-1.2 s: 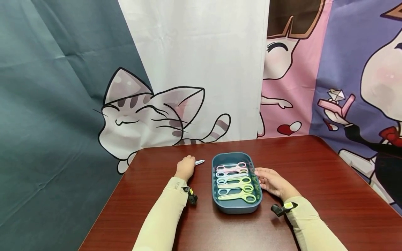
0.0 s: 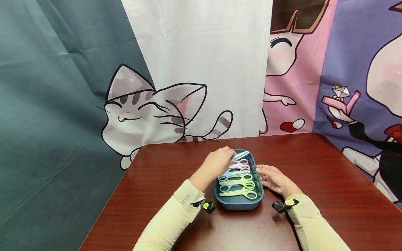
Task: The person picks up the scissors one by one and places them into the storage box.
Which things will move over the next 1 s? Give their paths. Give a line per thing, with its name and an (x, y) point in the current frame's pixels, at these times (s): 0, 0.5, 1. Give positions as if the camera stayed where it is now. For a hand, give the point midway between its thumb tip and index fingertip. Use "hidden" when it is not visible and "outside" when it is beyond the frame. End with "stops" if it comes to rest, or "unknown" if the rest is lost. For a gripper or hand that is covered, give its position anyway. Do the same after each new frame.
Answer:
light blue scissors: (238, 156) (246, 180) hidden
left hand: (235, 160) (241, 185) unknown

